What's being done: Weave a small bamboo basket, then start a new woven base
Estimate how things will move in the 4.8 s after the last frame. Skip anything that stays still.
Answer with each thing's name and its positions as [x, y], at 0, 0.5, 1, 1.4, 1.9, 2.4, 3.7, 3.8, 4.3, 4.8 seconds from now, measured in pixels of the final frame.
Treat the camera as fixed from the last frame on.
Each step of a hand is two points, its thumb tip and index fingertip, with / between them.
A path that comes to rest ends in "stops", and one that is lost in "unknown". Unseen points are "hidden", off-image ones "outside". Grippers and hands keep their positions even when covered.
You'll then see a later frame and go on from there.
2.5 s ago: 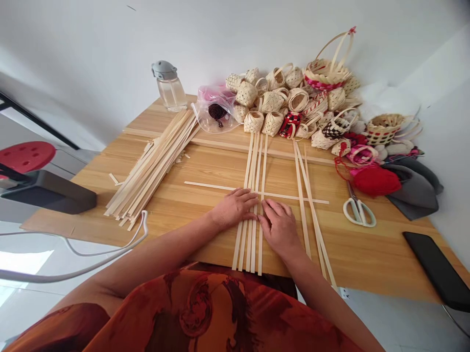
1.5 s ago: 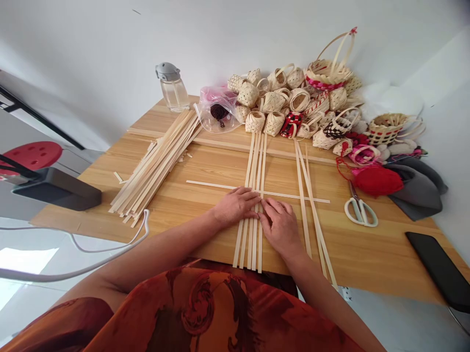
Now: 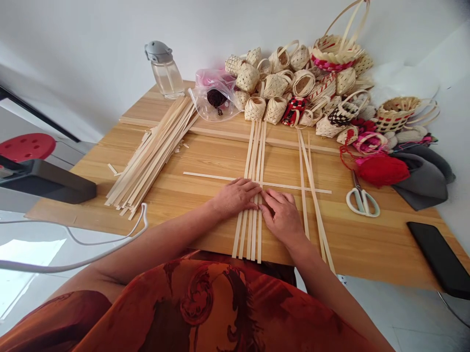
right hand: [262, 205]/[260, 191] [263, 205]/[260, 193] [261, 214]/[253, 208] [253, 221]/[252, 212] stops

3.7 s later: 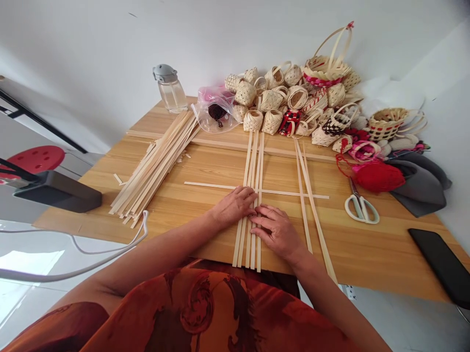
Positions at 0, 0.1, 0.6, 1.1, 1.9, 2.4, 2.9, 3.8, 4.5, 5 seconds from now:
left hand: [256, 211]/[258, 199] [256, 212]/[259, 200] [254, 210]/[259, 193] [256, 209]/[258, 189] [256, 210]/[256, 193] [256, 209]/[254, 201] [249, 207]/[253, 194] [249, 209]/[255, 192] [247, 205]/[253, 194] [240, 199]/[248, 191]

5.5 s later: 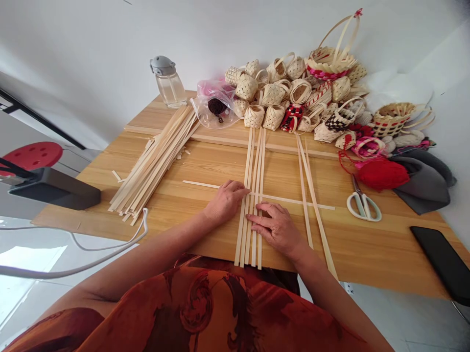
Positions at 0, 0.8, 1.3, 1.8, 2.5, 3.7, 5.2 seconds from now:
bundle of bamboo strips: [155, 160] [155, 160] [155, 160] [155, 146] [158, 148] [140, 146] [76, 113]
left hand: [240, 195]/[251, 191] [236, 193]/[248, 191] [210, 174]/[211, 156] [146, 168]/[145, 156] [147, 173]/[145, 162] [137, 173]/[136, 163] [103, 151]/[112, 149]

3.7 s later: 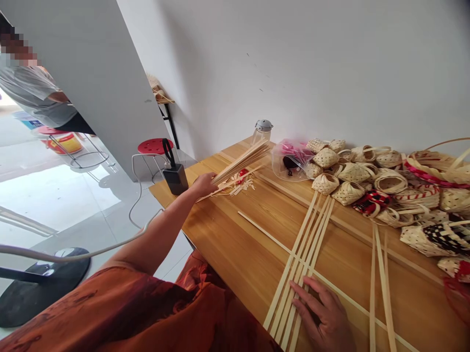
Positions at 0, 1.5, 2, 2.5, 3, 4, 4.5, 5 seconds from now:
bundle of bamboo strips: [229, 172] [224, 150] [227, 167] [230, 178] stops
left hand: [216, 189]/[218, 180] [221, 173]/[222, 171] [222, 185]/[223, 178] [219, 192]/[223, 176] [223, 190]/[223, 174] [232, 181]/[233, 183] [227, 173]/[224, 170] [230, 179]/[230, 175]

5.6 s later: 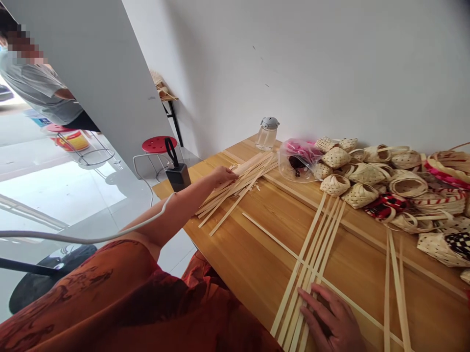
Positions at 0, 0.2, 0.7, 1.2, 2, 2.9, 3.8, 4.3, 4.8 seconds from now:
short bamboo strip: [235, 205] [235, 205] [237, 205] [238, 195] [276, 210] [281, 283] stops
left hand: [241, 178]/[234, 179] [239, 177]/[234, 177] [257, 192]/[254, 194] [256, 187]/[253, 190] [281, 218]/[276, 216] [287, 295]/[290, 265] [287, 290]/[293, 263] [287, 290]/[294, 264] [288, 288]/[295, 266]

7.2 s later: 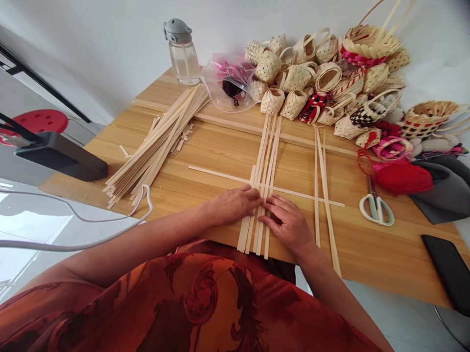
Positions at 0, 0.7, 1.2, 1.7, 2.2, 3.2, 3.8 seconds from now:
left hand: [253, 214]/[260, 204] [254, 208]/[265, 201] [256, 208]/[265, 201] [255, 208]/[266, 200] [256, 209]/[265, 201] [257, 212]/[267, 200] [252, 203]/[266, 191]
right hand: [262, 217]/[262, 204] [265, 213]/[259, 205] [264, 213]/[260, 204] [264, 211]/[260, 207] [263, 211]/[261, 207] [256, 213]/[263, 208] [254, 210]/[265, 210]

